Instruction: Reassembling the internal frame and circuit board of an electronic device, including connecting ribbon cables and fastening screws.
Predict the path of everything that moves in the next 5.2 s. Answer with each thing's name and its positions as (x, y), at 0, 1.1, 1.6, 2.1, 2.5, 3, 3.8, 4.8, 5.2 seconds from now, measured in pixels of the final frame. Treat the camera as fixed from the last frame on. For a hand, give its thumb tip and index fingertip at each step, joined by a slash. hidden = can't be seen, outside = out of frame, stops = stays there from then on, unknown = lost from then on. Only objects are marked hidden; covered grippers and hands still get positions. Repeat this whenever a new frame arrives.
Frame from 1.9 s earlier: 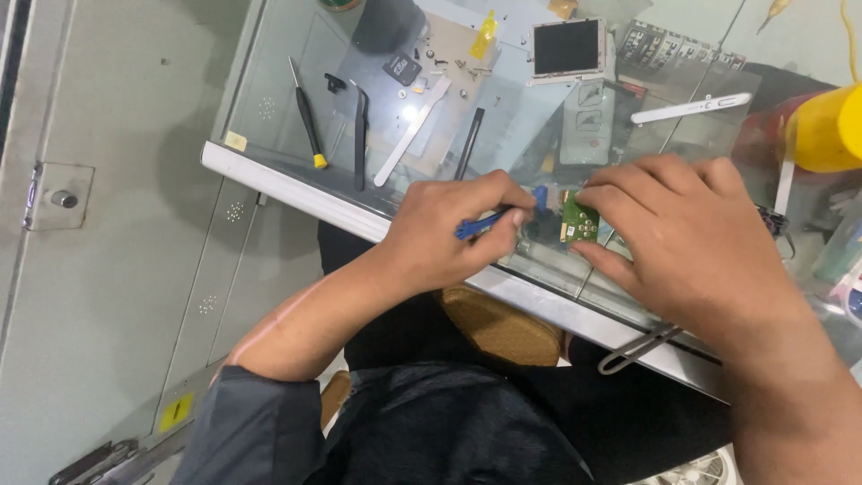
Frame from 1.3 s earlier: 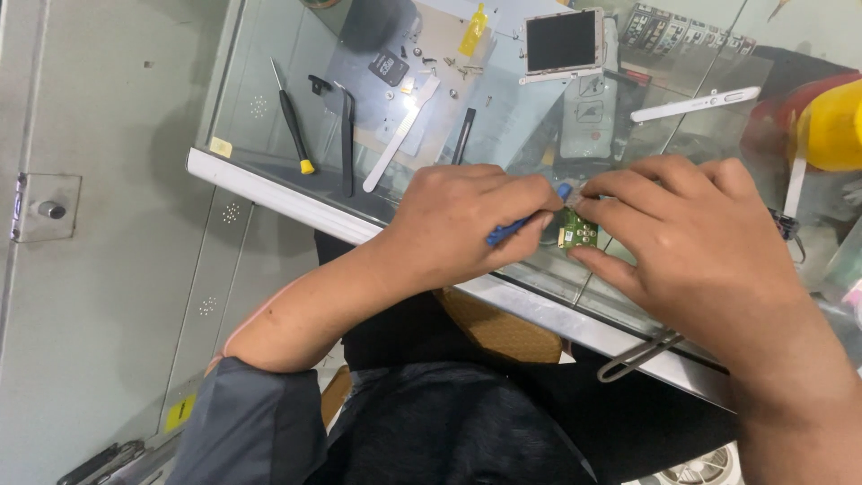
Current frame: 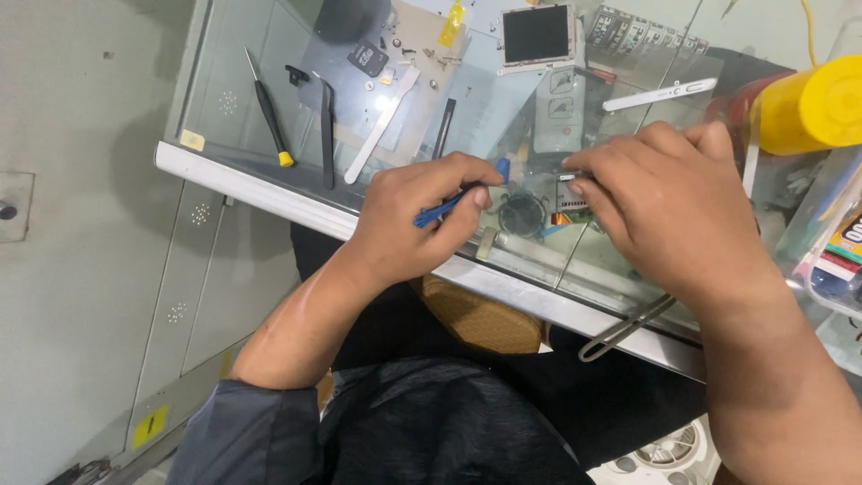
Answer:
small blue brush: (461, 197) (436, 223) (492, 161) stops
small card-slot circuit board: (575, 198) (559, 207) (565, 202) (559, 202) (567, 207) stops
black curved tweezers: (327, 129) (327, 129) (327, 129) (331, 116) (512, 236) (503, 205) (522, 228) (507, 222) (507, 223)
left hand: (480, 191)/(497, 181) (440, 251)/(457, 215) (352, 159)/(346, 145) (318, 132)/(306, 142) (503, 253)/(507, 227) (499, 214)/(486, 207) (497, 222)/(516, 227) (507, 228)/(503, 224) (510, 229)/(504, 223)
right hand: (579, 184)/(582, 172) (570, 227)/(567, 176) (580, 221)/(574, 170) (589, 201)/(565, 161) (586, 218)/(571, 183) (584, 223)/(578, 192) (582, 225)/(567, 185) (616, 242)/(563, 219) (616, 251)/(565, 222)

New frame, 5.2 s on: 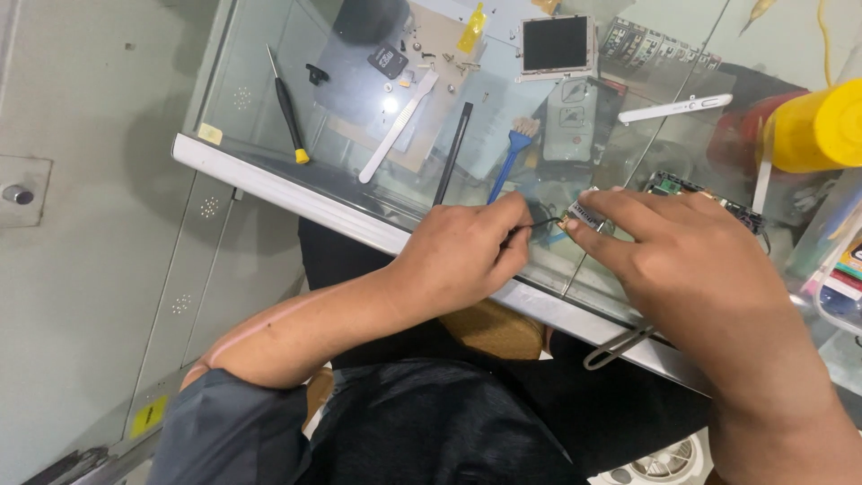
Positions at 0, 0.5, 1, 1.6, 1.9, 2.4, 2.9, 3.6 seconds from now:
small card-slot circuit board: (582, 216) (582, 216) (579, 214) hidden hidden hidden (565, 224) (580, 217)
orange and green spray can: outside outside outside outside outside outside (456, 80) (650, 385)
left hand: (523, 235)/(517, 228) (521, 234)/(512, 235) (519, 229)/(509, 232) (507, 235)/(489, 259) (516, 235)/(507, 246) (512, 237)/(488, 259) (509, 242)/(518, 232) (515, 238)/(507, 239)
right hand: (628, 261)/(578, 230) (656, 241)/(599, 198) (799, 126)/(789, 74) outside outside outside unknown

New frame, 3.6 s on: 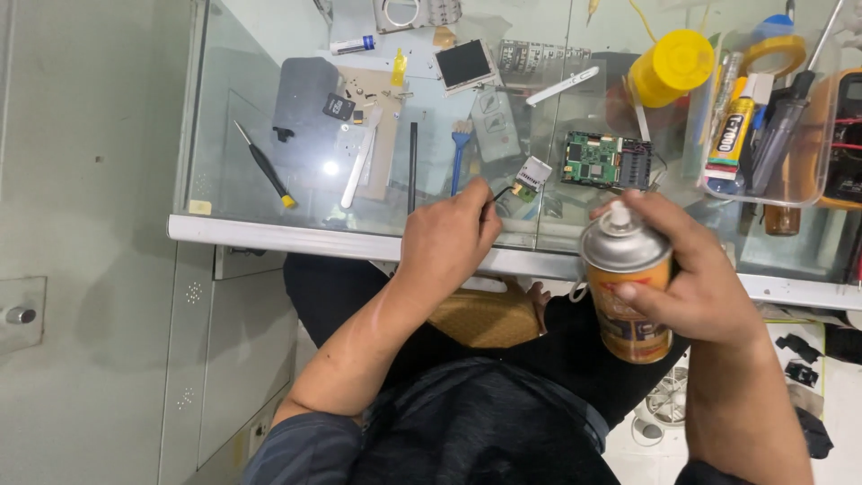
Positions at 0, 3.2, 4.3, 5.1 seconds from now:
small blue brush: (458, 162) (458, 162) (458, 162) (605, 137)
orange and green spray can: (630, 290) (544, 23) stops
right hand: (619, 286)/(630, 193) (636, 64)/(630, 54) (567, 155)/(526, 142) (580, 152)/(584, 139)

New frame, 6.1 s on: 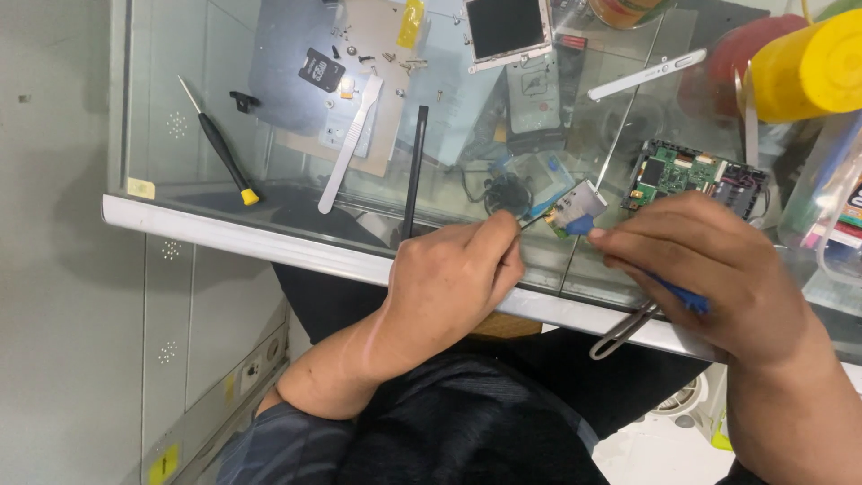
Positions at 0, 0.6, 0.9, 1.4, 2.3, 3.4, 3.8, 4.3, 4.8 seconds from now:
small blue brush: (633, 261) (605, 273) (606, 267) (611, 265) (633, 276) (681, 270) (668, 271) (606, 292) (621, 299)
small card-slot circuit board: (575, 209) (578, 209) (577, 209) (579, 212) (580, 247) stops
black curved tweezers: (525, 225) (527, 225) (526, 226) (524, 228) (521, 226) (540, 240) stops
left hand: (498, 233)/(496, 254) (500, 232)/(497, 254) (500, 230)/(497, 254) (500, 232)/(497, 252) (493, 233)/(492, 257) (530, 241)/(520, 247) (532, 238)/(513, 255) stops
right hand: (612, 274)/(598, 242) (616, 279)/(579, 257) (609, 281)/(578, 255) (616, 270)/(575, 249) (613, 287)/(595, 255) (647, 266)/(650, 281) (626, 281)/(616, 268) (597, 298)/(578, 275) (601, 308)/(584, 284)

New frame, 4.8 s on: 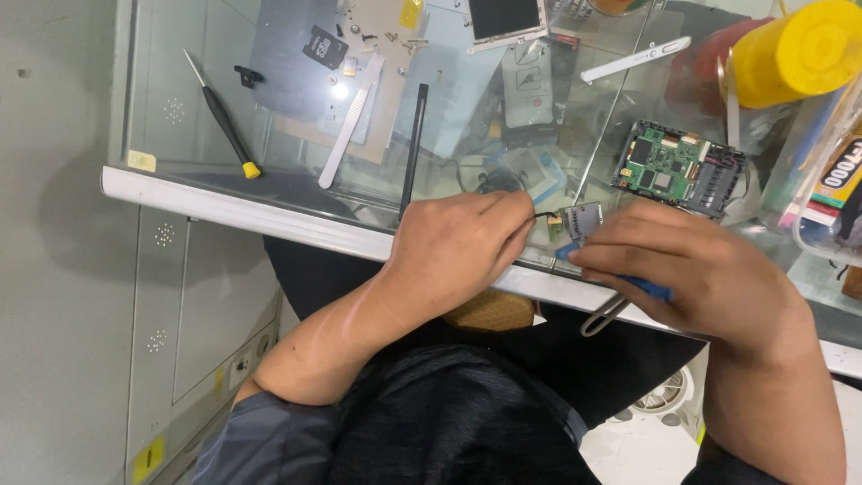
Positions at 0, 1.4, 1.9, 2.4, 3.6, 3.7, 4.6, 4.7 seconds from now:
small blue brush: (610, 269) (628, 263) (620, 267) (643, 258) (651, 243) (625, 252) (623, 270) (612, 263)
right hand: (591, 279)/(576, 255) (597, 270)/(578, 251) (597, 279)/(578, 257) (613, 268)/(588, 249) (615, 247)/(602, 228) (608, 260)/(594, 240) (604, 282)/(582, 256) (601, 272)/(573, 252)

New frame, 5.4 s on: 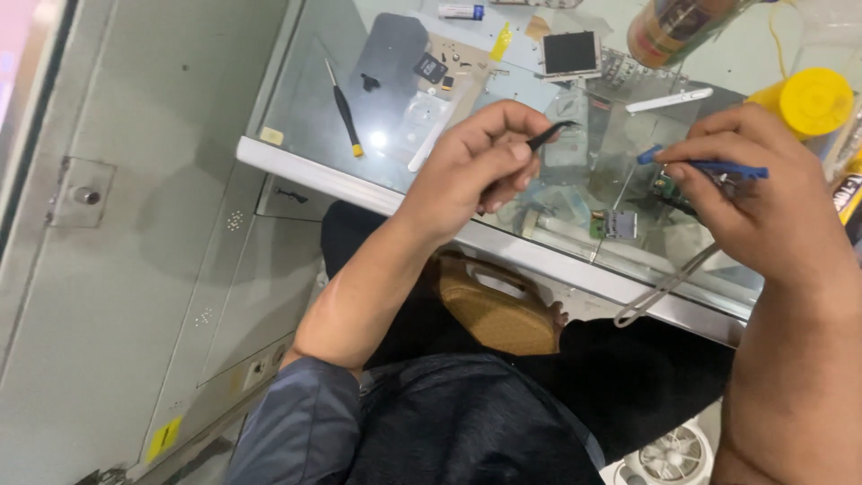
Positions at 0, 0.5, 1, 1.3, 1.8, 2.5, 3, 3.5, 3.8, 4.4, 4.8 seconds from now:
small blue brush: (698, 164) (661, 156) (668, 151) (657, 179) (498, 127) (494, 116) stops
small card-slot circuit board: (614, 225) (614, 225) (614, 225) (614, 225) (614, 225) (631, 223) (585, 194) (600, 195) (578, 186) (570, 196) (536, 144)
black curved tweezers: (536, 141) (422, 94) (480, 142) (480, 142) (480, 142) (480, 142) (480, 142) (480, 142) (480, 142) (480, 142) hidden
opened camera body with green board and strap: (676, 189) (676, 189) (676, 189) (676, 189) (676, 189) (676, 189) (676, 189) (676, 189) (676, 189) (686, 187) (603, 195)
left hand: (526, 144)/(544, 138) (423, 82)/(436, 80) (453, 120)/(493, 112) (608, 180)/(632, 143) (471, 101)/(477, 121) (627, 238)/(623, 193) (565, 202)/(617, 185) (602, 210)/(589, 164) (582, 211)/(575, 149) (566, 214)/(566, 168) (537, 164)/(528, 122)
right hand: (671, 171)/(665, 153) (648, 163)/(648, 152) (650, 159)/(652, 144) (632, 192)/(630, 174) (711, 121)/(708, 103) (778, 98)/(759, 87) (803, 92)/(786, 80) outside (778, 205)/(807, 161) (688, 232)/(724, 145) (605, 246)/(638, 138)

